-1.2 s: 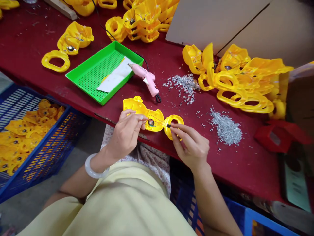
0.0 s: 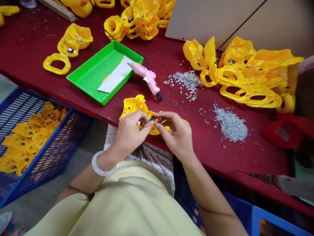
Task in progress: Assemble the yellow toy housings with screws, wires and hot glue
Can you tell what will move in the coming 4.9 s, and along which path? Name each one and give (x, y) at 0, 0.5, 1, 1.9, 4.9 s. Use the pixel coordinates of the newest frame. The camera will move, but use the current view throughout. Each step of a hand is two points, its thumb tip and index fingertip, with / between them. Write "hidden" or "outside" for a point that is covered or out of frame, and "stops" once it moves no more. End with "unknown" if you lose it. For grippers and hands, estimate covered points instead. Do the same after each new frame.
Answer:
yellow toy housing half: (147, 115) (149, 116) (149, 116) (150, 118) (152, 157)
grey electric screwdriver: (297, 187) (297, 187) (297, 187) (297, 187) (284, 209)
small black retaining piece: (156, 119) (156, 119) (152, 122) (151, 124) hidden
left hand: (151, 122)/(148, 123) (150, 119)/(147, 121) (145, 122)/(149, 119) (144, 122)/(147, 121) (146, 157)/(144, 158)
right hand: (156, 124)/(158, 117) (159, 123)/(156, 120) (156, 122)/(154, 120) (151, 134)/(150, 127) outside

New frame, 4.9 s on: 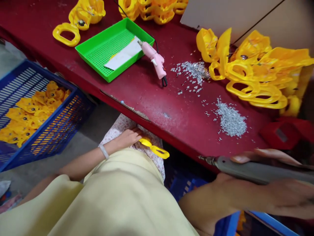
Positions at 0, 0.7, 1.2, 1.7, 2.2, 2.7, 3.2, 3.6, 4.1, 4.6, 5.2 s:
yellow toy housing half: (148, 144) (161, 98) (161, 98) (161, 98) (161, 98) (161, 98) (161, 98) (161, 98) (161, 98) (165, 99) (166, 100)
grey electric screwdriver: (265, 172) outside outside outside outside (306, 138) (249, 134) (239, 130) (222, 118) (226, 87) (230, 63)
small silver screw: hidden hidden hidden hidden hidden (171, 125) (167, 132) (169, 131) (166, 128) hidden hidden
left hand: (143, 141)/(140, 143) (163, 70)/(155, 73) unknown
right hand: (306, 180)/(308, 158) (286, 198)/outside unknown

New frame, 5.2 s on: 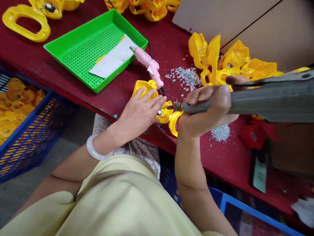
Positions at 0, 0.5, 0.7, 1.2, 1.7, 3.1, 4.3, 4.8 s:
small silver screw: hidden hidden hidden hidden hidden (159, 143) (160, 145) (175, 125)
left hand: (159, 117)/(166, 99) (158, 115)/(164, 99) (157, 113)/(165, 99) (158, 120)/(165, 102) (181, 94)/(183, 88) (162, 146)/(159, 144) (160, 143)/(160, 143) (164, 127)/(173, 104)
right hand: (219, 89)/(225, 86) (218, 86)/(223, 81) (215, 85)/(217, 81) (289, 113)/(309, 103) (285, 167)/outside unknown

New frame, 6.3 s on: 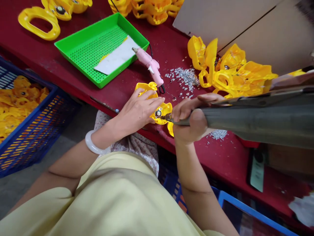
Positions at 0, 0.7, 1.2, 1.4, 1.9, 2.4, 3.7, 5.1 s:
yellow toy housing half: (160, 111) (161, 112) (158, 115) (156, 113) (156, 116) (156, 116) (150, 117) (154, 115)
grey electric screwdriver: hidden (292, 191) (307, 186) stops
left hand: (154, 116)/(164, 102) (165, 114)/(160, 100) (154, 108)/(152, 113) (154, 110)/(156, 109) (143, 109)/(153, 105) (147, 115)/(155, 110) (147, 96)/(148, 95) (154, 101)/(157, 90)
right hand: (193, 109)/(196, 100) (270, 173)/(292, 168) unknown

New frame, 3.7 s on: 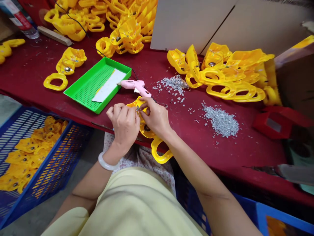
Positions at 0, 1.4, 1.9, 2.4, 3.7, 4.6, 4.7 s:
yellow toy housing half: (147, 129) (150, 127) (149, 127) (151, 129) (155, 131) stops
grey electric screwdriver: (297, 174) (297, 174) (297, 174) hidden outside outside outside
small green wired circuit board: (138, 109) (141, 111) (146, 113) (149, 115) hidden (153, 112) (153, 112)
left hand: (135, 112)/(137, 111) (144, 115)/(142, 106) (142, 115)/(142, 116) (148, 115)/(148, 118) (193, 127)/(200, 116) (178, 124)/(180, 127) (179, 124)/(184, 126)
right hand: (142, 111)/(139, 100) (144, 108)/(142, 110) (156, 113)/(152, 112) unknown

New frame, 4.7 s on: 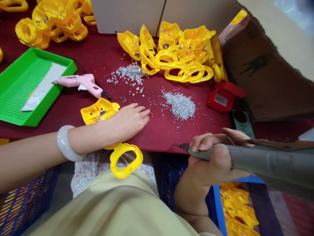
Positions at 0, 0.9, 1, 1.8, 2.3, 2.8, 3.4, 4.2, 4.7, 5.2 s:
yellow toy housing half: (109, 132) (109, 132) (109, 132) (109, 132) (109, 132) (112, 137) (117, 136) (120, 134) stops
grey electric screwdriver: (255, 159) (249, 109) (254, 121) (265, 127) (246, 143) (219, 126) (186, 90) (156, 72) (152, 69) (144, 51)
small silver screw: hidden hidden hidden hidden (148, 137) (116, 142) (75, 128) hidden hidden hidden
left hand: (136, 120)/(143, 120) (113, 142)/(121, 134) (116, 143)/(123, 135) (147, 120)/(147, 121) (147, 138)/(146, 139) (102, 127)/(94, 119) (99, 119)/(98, 120) (98, 120)/(102, 119) (97, 117)/(102, 119) (97, 117)/(103, 119)
right hand: (215, 143)/(228, 133) (183, 104)/(191, 100) (196, 111)/(203, 109) (238, 121)/(236, 113) unknown

